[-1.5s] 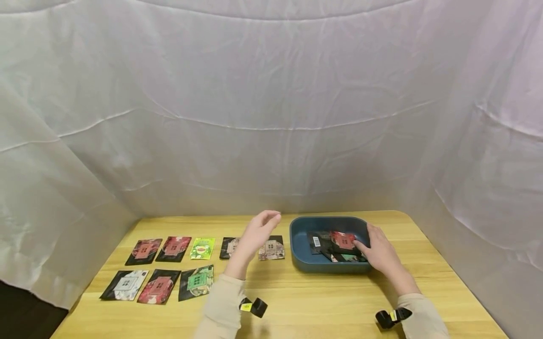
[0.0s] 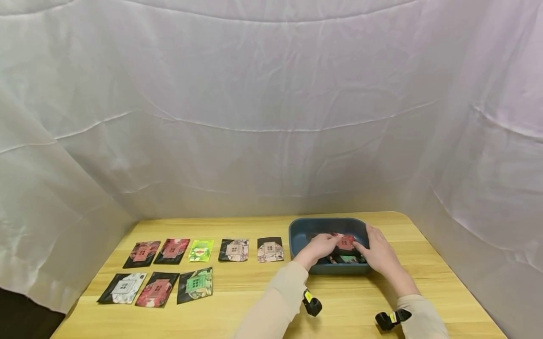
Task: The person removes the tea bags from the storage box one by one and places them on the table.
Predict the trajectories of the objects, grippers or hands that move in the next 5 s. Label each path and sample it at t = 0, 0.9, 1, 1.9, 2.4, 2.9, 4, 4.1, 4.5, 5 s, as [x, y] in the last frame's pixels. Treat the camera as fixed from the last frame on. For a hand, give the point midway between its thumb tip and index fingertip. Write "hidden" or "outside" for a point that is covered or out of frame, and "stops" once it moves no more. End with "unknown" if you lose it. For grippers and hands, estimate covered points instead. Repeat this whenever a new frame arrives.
dark red and black tea bag: [344, 243] [332, 235] [328, 233] [293, 236] [265, 252] [243, 273] [234, 283] stops
left hand: [341, 237] [330, 229] [324, 227] [277, 230] [249, 245] [231, 265] [219, 270] [221, 267] [237, 252] [268, 239]

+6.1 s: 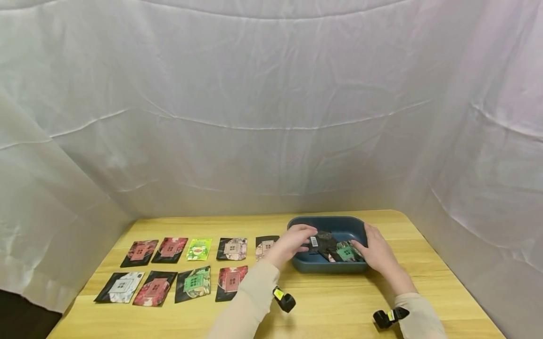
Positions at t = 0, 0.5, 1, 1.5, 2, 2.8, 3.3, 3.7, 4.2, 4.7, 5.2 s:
bright red tea bag with black back: [321, 242] [322, 242] [323, 241] [327, 238] [316, 232] [273, 230] [257, 241] [263, 254] [269, 282] [266, 282] [260, 278]
left hand: [318, 231] [319, 231] [317, 228] [318, 225] [308, 219] [263, 222] [252, 239] [266, 264] [286, 312] [280, 320] [290, 301]

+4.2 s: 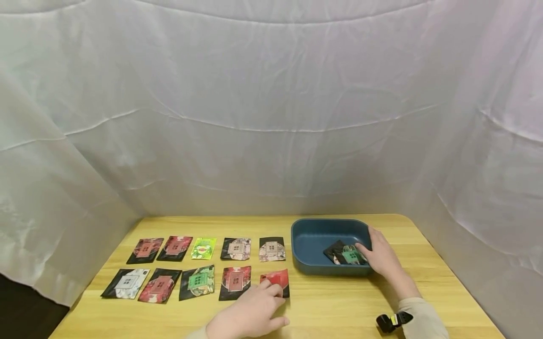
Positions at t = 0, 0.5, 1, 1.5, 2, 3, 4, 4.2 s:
left hand: [289, 313] [283, 321] [293, 302] [323, 269] [336, 250] [334, 247] [335, 243] [332, 239]

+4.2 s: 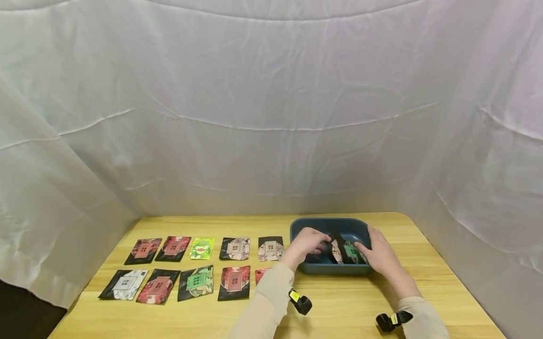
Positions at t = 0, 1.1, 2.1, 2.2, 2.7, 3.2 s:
beige and black tea bag: [337, 248] [311, 239] [259, 231] [251, 232] [214, 243] [181, 257]
left hand: [331, 239] [301, 226] [240, 222] [232, 223] [193, 234] [156, 251]

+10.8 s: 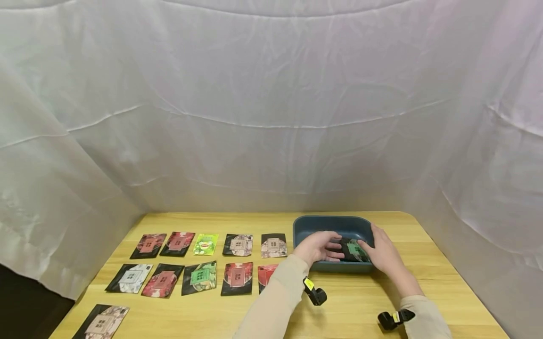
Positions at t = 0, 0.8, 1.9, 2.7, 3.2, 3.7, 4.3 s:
green and black tea bag: [354, 249] [346, 241] [293, 249] [218, 274] [170, 297] [149, 318] [147, 321]
left hand: [343, 237] [337, 232] [281, 236] [209, 256] [162, 278] [139, 303] unknown

